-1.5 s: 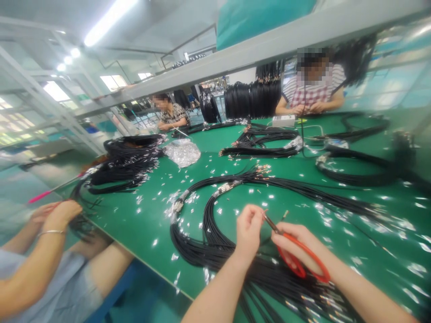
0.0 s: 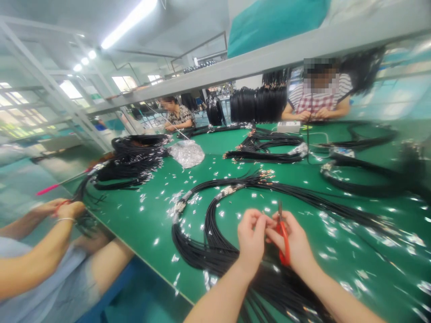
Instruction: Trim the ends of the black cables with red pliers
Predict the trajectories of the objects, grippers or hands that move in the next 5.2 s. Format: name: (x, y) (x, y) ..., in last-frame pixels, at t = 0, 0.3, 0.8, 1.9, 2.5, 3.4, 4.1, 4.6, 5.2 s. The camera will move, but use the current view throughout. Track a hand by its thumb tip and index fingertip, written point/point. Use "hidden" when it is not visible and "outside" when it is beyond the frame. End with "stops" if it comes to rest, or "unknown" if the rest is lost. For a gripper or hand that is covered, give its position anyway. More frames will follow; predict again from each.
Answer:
red-handled cutting pliers: (284, 237) (287, 235) (299, 249) (285, 233) (300, 236) (307, 254) (341, 252) (351, 271) (325, 281)
thin black cable: (267, 230) (266, 229) (264, 222) (261, 222) (266, 229) (267, 233) (274, 232) (272, 229) (267, 219)
left hand: (264, 215)/(264, 218) (268, 215)/(268, 222) (267, 213)/(263, 219) (258, 212)/(259, 218) (279, 232)/(279, 237) (283, 231)/(286, 238) (292, 237)/(287, 233) (287, 218)/(288, 222) (284, 209)/(282, 209)
right hand: (264, 226)/(273, 219) (267, 224)/(275, 217) (275, 240)/(286, 248) (268, 227)/(274, 219) (285, 227)/(288, 221) (296, 241)/(298, 238) (323, 232)/(324, 230) (331, 253)/(328, 246) (331, 274)/(317, 274)

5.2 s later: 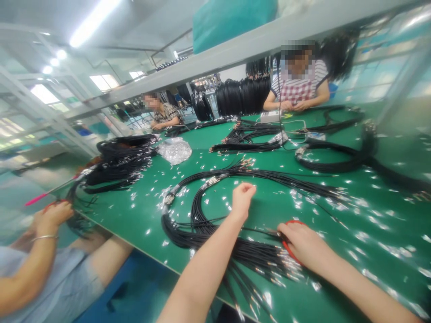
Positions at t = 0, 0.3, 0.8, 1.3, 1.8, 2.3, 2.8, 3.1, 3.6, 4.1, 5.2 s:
red-handled cutting pliers: (287, 242) (293, 235) (280, 198) (285, 198) (281, 198) (275, 200) (274, 200) (275, 199) (278, 199) (275, 199) (272, 213)
thin black cable: (241, 199) (239, 195) (220, 215) (229, 217) (223, 216) (224, 216) (224, 215) (221, 215) (217, 216) (223, 216) (218, 216)
thin black cable: (257, 231) (258, 228) (258, 205) (274, 201) (271, 209) (270, 206) (269, 206) (267, 203) (266, 203) (266, 201) (261, 201)
left hand: (255, 189)/(254, 190) (252, 188)/(251, 187) (249, 186)/(246, 185) (268, 200)/(266, 203) (267, 201)/(264, 203) (265, 200)/(261, 203) (266, 199)/(263, 205) (265, 198)/(264, 203) (263, 197)/(261, 205) (266, 198)/(262, 200) (257, 192)/(255, 194)
right hand: (291, 236)/(282, 238) (291, 226)/(281, 223) (266, 190)/(273, 183) (268, 191)/(273, 184) (268, 191)/(273, 186) (263, 194)/(270, 187) (262, 194)/(270, 187) (263, 191)/(271, 186) (263, 193)/(269, 187) (264, 191)/(270, 186) (261, 204)/(263, 199)

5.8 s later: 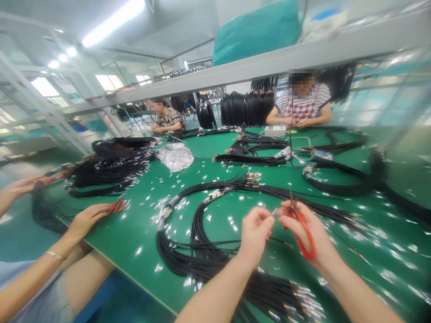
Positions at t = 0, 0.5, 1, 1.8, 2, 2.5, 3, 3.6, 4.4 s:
red-handled cutting pliers: (302, 228) (301, 229) (300, 227) (296, 235) (294, 233) (272, 229) (276, 233) (276, 236) (295, 256)
thin black cable: (226, 242) (228, 244) (223, 244) (222, 245) (223, 242) (210, 246) (201, 244) (207, 242) (211, 242)
thin black cable: (273, 220) (279, 223) (273, 220) (276, 236) (270, 234) (257, 230) (253, 244) (255, 244) (257, 227)
left hand: (274, 218)/(270, 220) (282, 223)/(280, 227) (274, 220)/(271, 222) (276, 221)/(271, 224) (270, 217)/(267, 218) (263, 221)/(264, 218) (256, 218)/(255, 214) (253, 214)/(254, 216) (261, 220)/(260, 225)
right hand: (280, 216)/(283, 208) (281, 217)/(285, 214) (281, 212)/(284, 213) (282, 219)/(288, 220) (273, 220)/(278, 217) (254, 224)/(261, 208) (256, 225)/(263, 216) (257, 223)/(265, 216) (272, 245)/(280, 259)

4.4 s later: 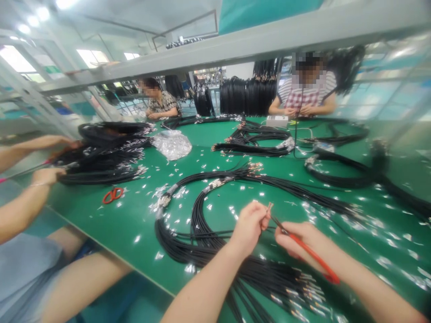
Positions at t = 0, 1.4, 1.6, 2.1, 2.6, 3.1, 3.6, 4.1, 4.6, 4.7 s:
red-handled cutting pliers: (303, 246) (359, 267) (360, 268) (348, 267) (344, 228) (314, 220) (299, 208) (292, 213) stops
thin black cable: (219, 233) (237, 210) (235, 210) (235, 201) stops
thin black cable: (264, 217) (245, 199) (239, 208) (247, 197) stops
thin black cable: hidden hidden hidden (283, 268) (295, 224) (292, 220) (280, 212) stops
left hand: (268, 210)/(266, 215) (248, 195)/(248, 193) (244, 193)/(241, 181) (288, 274)/(282, 270) (298, 230)/(295, 226) (295, 220)/(293, 226) (283, 210)/(282, 215) stops
right hand: (279, 235)/(287, 248) (349, 269)/(339, 242) (351, 269)/(339, 242) (340, 264)/(331, 241) (334, 228)/(332, 204) (298, 209)/(299, 198) (287, 202)/(288, 192) (281, 205)/(284, 197) (278, 205)/(282, 197) (278, 207)/(283, 199)

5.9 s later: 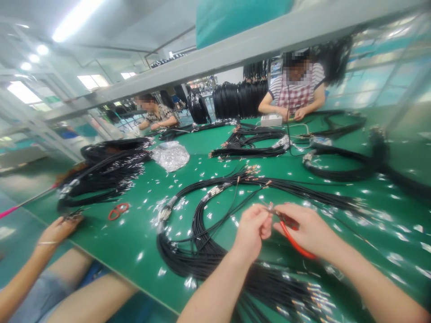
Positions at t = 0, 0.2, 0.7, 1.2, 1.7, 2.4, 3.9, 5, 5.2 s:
red-handled cutting pliers: (290, 233) (290, 234) (293, 227) (301, 219) (296, 218) (286, 227) (283, 228) (298, 241) (311, 226)
thin black cable: (265, 214) (266, 215) (258, 209) (274, 217) (278, 219) (267, 216) (265, 221) (257, 211) (253, 208)
left hand: (271, 210)/(269, 215) (270, 211)/(269, 215) (263, 208)/(261, 215) (278, 214)/(276, 221) (286, 226)/(283, 231) (268, 212)/(269, 215) (267, 208)/(269, 216) (258, 207)/(260, 215) (260, 207)/(259, 208)
right hand: (278, 223)/(271, 216) (276, 226)/(272, 217) (278, 222)/(277, 216) (280, 210)/(281, 201) (276, 210)/(280, 206) (263, 221)/(269, 213) (263, 218)/(274, 212) (279, 225)/(278, 239) (287, 214)/(292, 219)

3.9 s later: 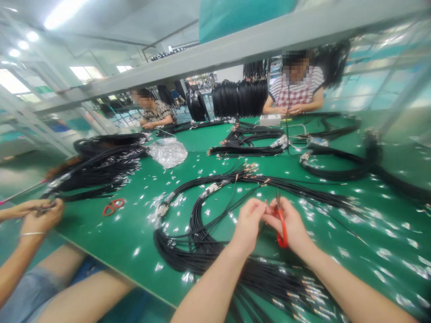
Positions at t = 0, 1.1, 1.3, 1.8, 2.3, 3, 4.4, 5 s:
red-handled cutting pliers: (281, 223) (296, 235) (308, 221) (311, 232) (305, 241) (330, 238) (281, 213) (281, 216)
thin black cable: (263, 217) (256, 207) (251, 204) (260, 210) (248, 200) stops
thin black cable: hidden hidden hidden hidden hidden (298, 275) (260, 217) (260, 217)
left hand: (266, 204)/(268, 212) (257, 203)/(259, 211) (259, 203)/(258, 204) (270, 211)/(266, 211) (255, 200)/(251, 202) (308, 287)/(297, 277) (263, 214)/(264, 221) (263, 215)/(259, 219)
right hand: (262, 214)/(272, 208) (278, 220)/(276, 233) (286, 210)/(290, 215) (293, 224)/(292, 214) (287, 230)/(285, 220) (320, 224)/(315, 218) (263, 206)/(264, 198) (262, 208)/(269, 199)

